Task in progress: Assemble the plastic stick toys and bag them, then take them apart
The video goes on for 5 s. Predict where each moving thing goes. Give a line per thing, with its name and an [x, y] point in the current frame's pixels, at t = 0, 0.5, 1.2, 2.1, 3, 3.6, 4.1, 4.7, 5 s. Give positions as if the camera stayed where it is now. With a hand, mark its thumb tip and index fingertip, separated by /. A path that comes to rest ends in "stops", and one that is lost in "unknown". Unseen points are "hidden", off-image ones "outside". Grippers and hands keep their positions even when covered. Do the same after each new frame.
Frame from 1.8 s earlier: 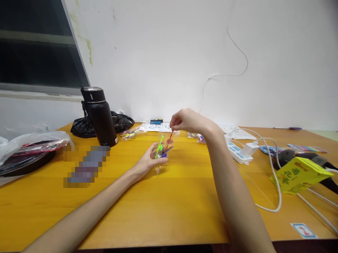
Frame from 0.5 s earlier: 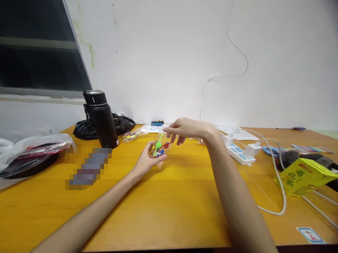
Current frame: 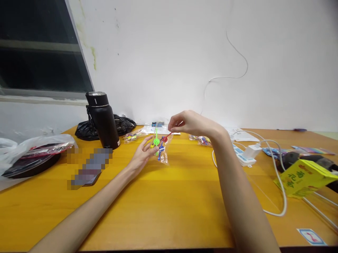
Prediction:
clear zip bag of stick toys: [161, 150] [163, 154] [167, 162] [165, 166] [166, 168] [167, 161] [170, 150] [196, 139] [195, 141]
red plastic stick toy: [165, 139] [163, 148] [165, 154] [161, 159] [164, 162] [164, 154] [164, 149] hidden hidden
left hand: [159, 147]/[156, 136] [168, 159]/[164, 148] [167, 154]/[166, 147] [159, 145]/[157, 144] [162, 150]/[158, 143] [168, 161]/[167, 150] [153, 142]/[157, 142] [157, 146]/[158, 146] [158, 149]/[159, 147]
right hand: [174, 131]/[171, 133] [170, 148]/[170, 143] [176, 148]/[174, 151] [177, 147]/[175, 149] [177, 148]/[178, 145] [179, 146]/[177, 141] [174, 152]/[173, 146] [198, 141]/[201, 138] [200, 140]/[203, 135]

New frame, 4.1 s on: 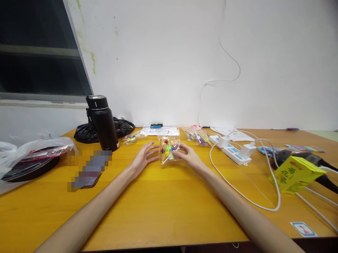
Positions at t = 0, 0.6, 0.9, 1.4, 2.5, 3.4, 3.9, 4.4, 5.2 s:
clear zip bag of stick toys: [169, 150] [193, 140] stops
clear plastic bag: [133, 138] [133, 138] [133, 138] [133, 138] [149, 140] [166, 158] [168, 157] [169, 152] [162, 151]
yellow plastic stick toy: hidden hidden hidden hidden hidden [157, 160] [161, 159] [160, 152] [155, 149]
left hand: [152, 143]/[156, 143] [155, 148]/[157, 147] [157, 150]/[158, 148] [157, 160]/[161, 161] [144, 147]/[146, 138] [161, 165]/[164, 147] [162, 168]/[159, 145] [162, 157]/[158, 139] [157, 153]/[153, 134]
right hand: [173, 152]/[172, 147] [195, 142]/[199, 139] [197, 140]/[201, 136] [179, 156]/[175, 157] [179, 156]/[176, 157] [173, 154]/[174, 147] [176, 150]/[176, 148] [176, 150]/[173, 148] [176, 156]/[175, 151]

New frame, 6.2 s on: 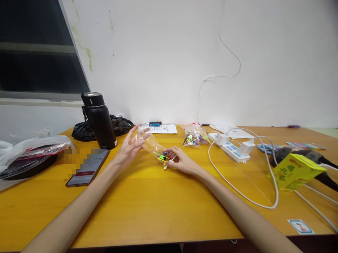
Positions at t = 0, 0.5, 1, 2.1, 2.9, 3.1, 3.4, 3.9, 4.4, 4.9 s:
clear plastic bag: [151, 142] [143, 136] [158, 145] [164, 145] [164, 143] [164, 143] [165, 142] [166, 144] stops
left hand: [144, 139]/[141, 125] [128, 129]/[130, 123] [142, 137]/[144, 127] [154, 150]/[153, 134] [153, 149]/[151, 133] [152, 148]/[150, 133] [152, 147]/[148, 131] [153, 147]/[151, 134] [154, 149]/[153, 136] [157, 153]/[157, 136]
right hand: [167, 162]/[163, 153] [167, 158]/[163, 153] [172, 146]/[174, 145] [175, 148]/[176, 141] [178, 147]/[178, 143] [179, 146]/[178, 142] [181, 142]/[180, 140] [179, 144]/[175, 146] [181, 141]/[175, 137] [180, 143]/[177, 135]

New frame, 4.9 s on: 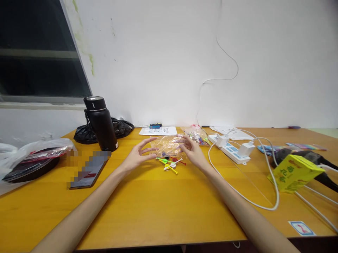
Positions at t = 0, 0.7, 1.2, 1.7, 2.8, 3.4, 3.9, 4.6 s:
clear plastic bag: [169, 146] [169, 146] [167, 146] [166, 144] [137, 141] stops
black plastic arrow stick: [166, 157] [166, 157] [166, 157] [166, 157] [166, 157] [163, 155] [158, 166] [156, 147]
small black plastic disc: [166, 156] [166, 156] [166, 156] [166, 156] [166, 156] [162, 162] [158, 166] [156, 148]
left hand: [157, 155]/[157, 139] [156, 158]/[155, 136] [156, 160]/[155, 135] [154, 157]/[152, 134] [133, 146]/[128, 139] [164, 166]/[165, 153] [160, 156]/[166, 156] [157, 151]/[157, 148]
right hand: [180, 145]/[177, 137] [181, 145]/[178, 136] [182, 144]/[179, 135] [185, 143]/[183, 133] [179, 151]/[176, 148] [165, 163]/[164, 164] [163, 164]/[164, 166] [169, 155]/[165, 156]

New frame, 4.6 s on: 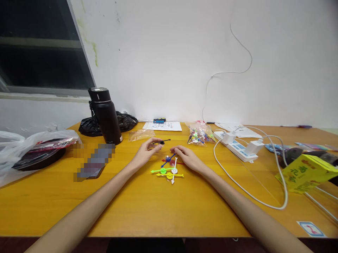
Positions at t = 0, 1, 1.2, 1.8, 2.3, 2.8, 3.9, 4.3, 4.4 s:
black plastic arrow stick: [163, 142] [168, 147] [170, 147] [176, 143] [171, 146] stops
small black plastic disc: [162, 143] [168, 150] [168, 150] [158, 146] [160, 144] [168, 151] [192, 151] hidden hidden
left hand: [163, 146]/[163, 142] [170, 153]/[169, 153] [171, 153]/[168, 154] [159, 145]/[160, 146] [162, 146]/[159, 144] [166, 149]/[169, 149] [158, 145]/[161, 148] [160, 146]/[162, 148] [164, 150]/[166, 151]
right hand: [174, 150]/[170, 151] [171, 152]/[167, 148] [172, 150]/[169, 150] [177, 144]/[176, 144] [179, 151]/[173, 147] [167, 156]/[164, 149] [189, 150]/[192, 147] [177, 152]/[174, 152] [177, 152]/[174, 151]

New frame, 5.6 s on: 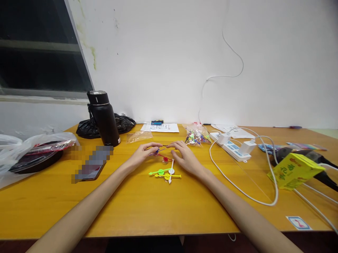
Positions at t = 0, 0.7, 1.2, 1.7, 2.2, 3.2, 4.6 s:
blue plastic stick toy: [157, 151] [158, 151] [162, 154] [164, 148] [165, 149] [171, 151] [170, 145]
left hand: [159, 148]/[163, 146] [160, 147]/[159, 150] [163, 148]/[163, 153] [164, 149]/[167, 150] [164, 149]/[166, 152] [159, 149]/[159, 150] [153, 149]/[154, 149]
right hand: [173, 151]/[167, 150] [164, 156]/[163, 151] [164, 157]/[162, 153] [166, 152]/[164, 147] [168, 151]/[162, 147] [171, 150]/[169, 148] [174, 145]/[172, 146]

